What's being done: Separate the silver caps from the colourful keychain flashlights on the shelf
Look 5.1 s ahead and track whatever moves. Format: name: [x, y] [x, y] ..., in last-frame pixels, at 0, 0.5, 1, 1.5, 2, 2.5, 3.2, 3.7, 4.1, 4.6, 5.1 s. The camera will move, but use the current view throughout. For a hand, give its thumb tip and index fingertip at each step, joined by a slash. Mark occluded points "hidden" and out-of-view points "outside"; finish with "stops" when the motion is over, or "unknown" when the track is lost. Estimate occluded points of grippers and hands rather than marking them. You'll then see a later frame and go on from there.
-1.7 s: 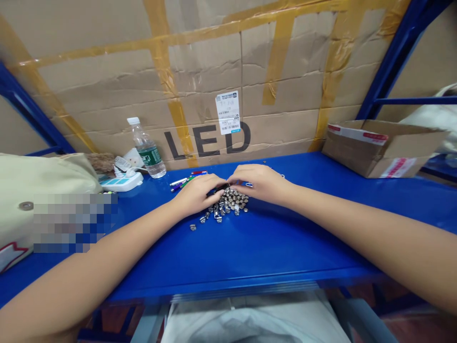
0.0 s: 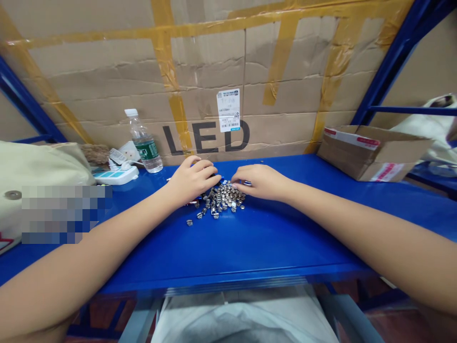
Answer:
left hand: [212, 174]/[220, 179] [212, 179]/[219, 177] [215, 180]/[220, 179] [217, 182]/[221, 180] [218, 183]/[221, 181] [217, 184]/[222, 181] [219, 187]/[224, 182] [224, 192]/[229, 185] stops
right hand: [235, 185]/[233, 185] [230, 197]/[226, 199] [238, 205]/[236, 208] [245, 208]/[242, 209] [246, 208]/[243, 208] [252, 211]/[243, 209] [238, 192]/[236, 189] [231, 186]/[230, 182] stops

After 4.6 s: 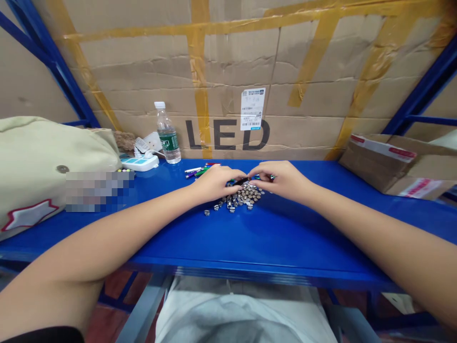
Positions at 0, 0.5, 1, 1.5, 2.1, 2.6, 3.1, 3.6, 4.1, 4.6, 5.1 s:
right hand: [251, 182]/[249, 179] [251, 182]/[249, 179] [252, 185]/[248, 179] [254, 187]/[247, 186] [266, 193]/[262, 191] [267, 191]/[261, 193] [267, 192]/[263, 194] [258, 187]/[256, 189] [265, 192]/[262, 194] [254, 179]/[253, 181] [252, 178]/[244, 178]

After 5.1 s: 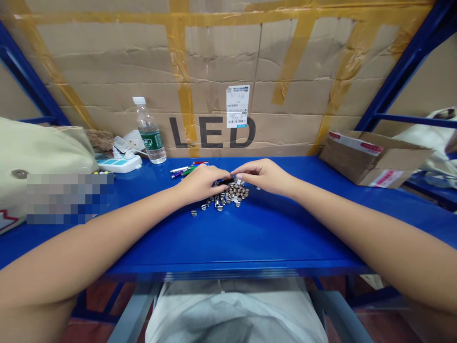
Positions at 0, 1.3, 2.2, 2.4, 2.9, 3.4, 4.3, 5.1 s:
left hand: [227, 186]/[232, 183] [227, 185]/[231, 181] [227, 186]/[231, 182] [227, 186]/[231, 182] [227, 186]/[232, 181] [227, 187]/[232, 182] [226, 185]/[231, 182] [222, 178]/[226, 179]
right hand: [238, 175]/[231, 176] [251, 191]/[246, 190] [251, 186]/[245, 187] [250, 188]/[245, 189] [240, 180]/[240, 179] [242, 182]/[241, 182] [244, 182]/[242, 180] [244, 186]/[240, 186]

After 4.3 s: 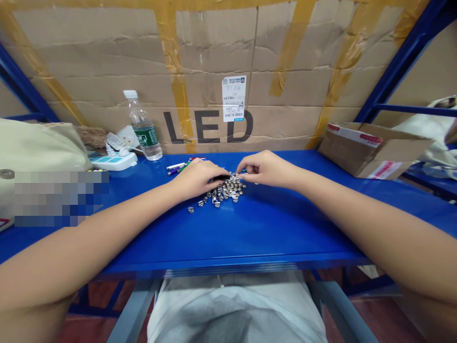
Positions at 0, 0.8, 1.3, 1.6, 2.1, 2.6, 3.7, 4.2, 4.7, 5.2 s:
left hand: [223, 180]/[229, 177] [219, 173]/[223, 175] [219, 174]/[223, 177] [218, 175]/[223, 177] [217, 172]/[223, 177] [222, 173]/[227, 179] stops
right hand: [241, 177]/[239, 176] [242, 181]/[238, 181] [238, 184]/[235, 185] [238, 186]/[232, 188] [237, 185]/[231, 187] [235, 186]/[233, 188] [233, 179]/[230, 179] [234, 173]/[231, 173] [234, 179]/[233, 180] [235, 184]/[232, 186]

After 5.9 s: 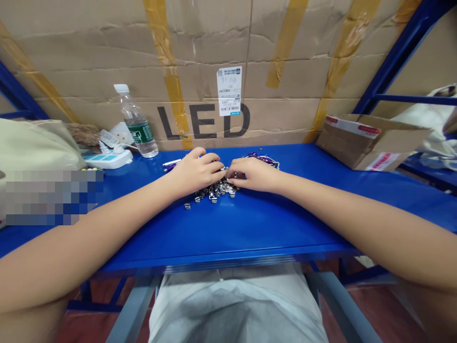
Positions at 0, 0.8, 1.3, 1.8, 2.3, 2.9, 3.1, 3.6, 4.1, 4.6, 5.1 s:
left hand: [220, 170]/[222, 176] [217, 169]/[222, 173] [216, 169]/[221, 171] [217, 169]/[222, 170] [217, 169]/[221, 170] [217, 169]/[221, 169] [217, 168]/[222, 169] [217, 171]/[223, 167] stops

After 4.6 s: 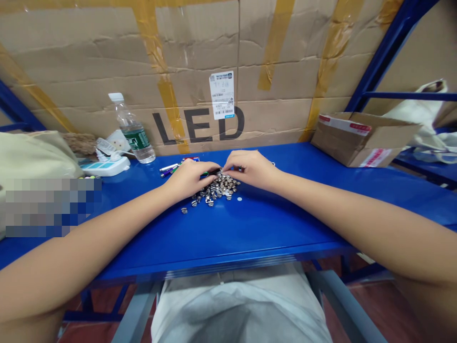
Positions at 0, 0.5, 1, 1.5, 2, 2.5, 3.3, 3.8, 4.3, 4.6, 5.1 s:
small silver cap: [239, 199] [238, 199] [238, 198] [226, 174] hidden hidden hidden hidden hidden hidden hidden
right hand: [225, 172]/[225, 174] [241, 198]/[239, 199] [242, 197]/[240, 199] [226, 175]/[229, 175] [233, 181]/[232, 182] [234, 190]/[230, 193] [228, 175]/[226, 175] [228, 192]/[236, 195] [227, 166]/[233, 173] [228, 168]/[233, 175] [233, 177]/[236, 180]

